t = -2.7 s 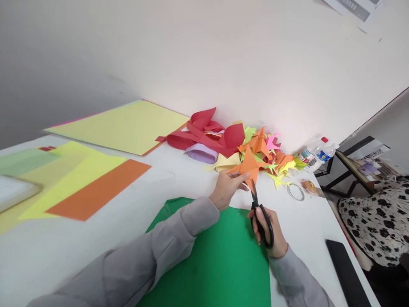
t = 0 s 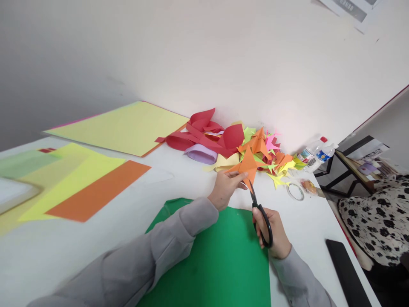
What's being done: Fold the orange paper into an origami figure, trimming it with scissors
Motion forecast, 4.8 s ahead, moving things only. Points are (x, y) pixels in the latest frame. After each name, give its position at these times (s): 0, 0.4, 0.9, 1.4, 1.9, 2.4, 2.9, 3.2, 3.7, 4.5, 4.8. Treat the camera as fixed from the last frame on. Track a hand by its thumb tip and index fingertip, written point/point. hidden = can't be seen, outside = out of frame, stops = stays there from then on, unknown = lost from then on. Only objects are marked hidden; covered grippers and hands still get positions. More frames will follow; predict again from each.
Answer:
orange origami paper: (248, 165) (246, 163) (242, 158) (245, 161) (246, 172) (246, 179) (249, 175) (247, 179) (243, 177) (245, 178) (245, 185)
black-handled scissors: (257, 210) (256, 213) (266, 202) (279, 190) (287, 190) (291, 195) stops
left hand: (252, 175)/(250, 175) (250, 172)/(247, 173) (245, 166)/(243, 167) (247, 170)/(238, 180) (247, 179)/(246, 178) (247, 185)/(246, 188) (243, 180)/(241, 186) (253, 196)/(251, 185) (242, 179)/(239, 185) (243, 179)/(237, 184) (245, 185)/(238, 190)
right hand: (253, 208)/(254, 224) (250, 209)/(252, 224) (260, 201)/(262, 209) (275, 195)/(275, 196) (286, 197)/(286, 195) (273, 194)/(274, 188) (254, 180)/(250, 186) (249, 189)/(246, 187) (255, 189)/(252, 181) (259, 187)/(261, 183) (252, 187)/(249, 187)

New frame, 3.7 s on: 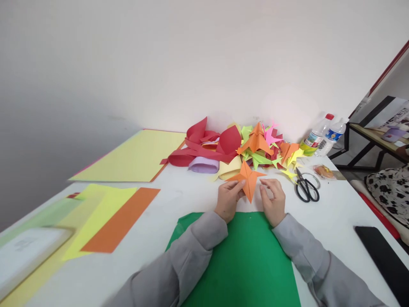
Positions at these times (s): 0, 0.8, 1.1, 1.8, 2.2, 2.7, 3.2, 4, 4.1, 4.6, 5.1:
orange origami paper: (249, 178) (251, 179) (253, 185) (256, 181) (258, 181) (256, 181) stops
left hand: (248, 181)/(246, 187) (248, 180)/(244, 186) (252, 186)/(247, 192) (256, 198)/(255, 174) (254, 193)/(256, 190) (254, 187)/(252, 190) (254, 188)/(250, 192) (254, 188)/(248, 191) (254, 187)/(246, 189) (255, 187)/(244, 185) (252, 182)/(245, 184)
right hand: (264, 187)/(258, 180) (267, 185)/(269, 180) (260, 186)/(258, 187) (259, 185)/(264, 188) (258, 187)/(261, 186) (256, 189)/(256, 189) (256, 192)/(256, 193) (255, 194)/(253, 190) stops

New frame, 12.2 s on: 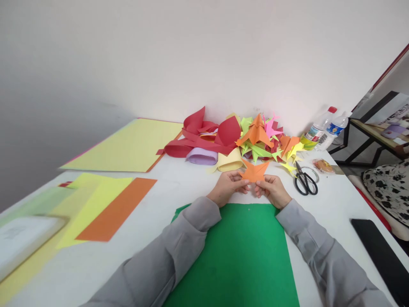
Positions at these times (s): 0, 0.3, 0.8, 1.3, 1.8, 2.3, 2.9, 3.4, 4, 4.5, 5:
left hand: (252, 182)/(249, 179) (254, 185)/(249, 177) (252, 183)/(249, 174) (255, 184)/(250, 180) (254, 183)/(248, 178) (251, 177)/(250, 168) (254, 182)/(251, 181) (251, 179)/(243, 179) (254, 183)/(245, 176) stops

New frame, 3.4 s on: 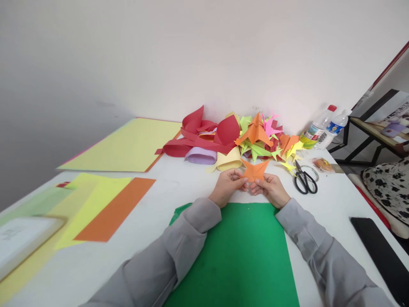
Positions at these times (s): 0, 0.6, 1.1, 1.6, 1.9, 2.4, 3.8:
left hand: (251, 178)/(242, 178) (253, 182)/(244, 176) (253, 183)/(246, 175) (254, 184)/(247, 175) (254, 184)/(246, 175) (255, 184)/(246, 174) (249, 177)/(247, 171)

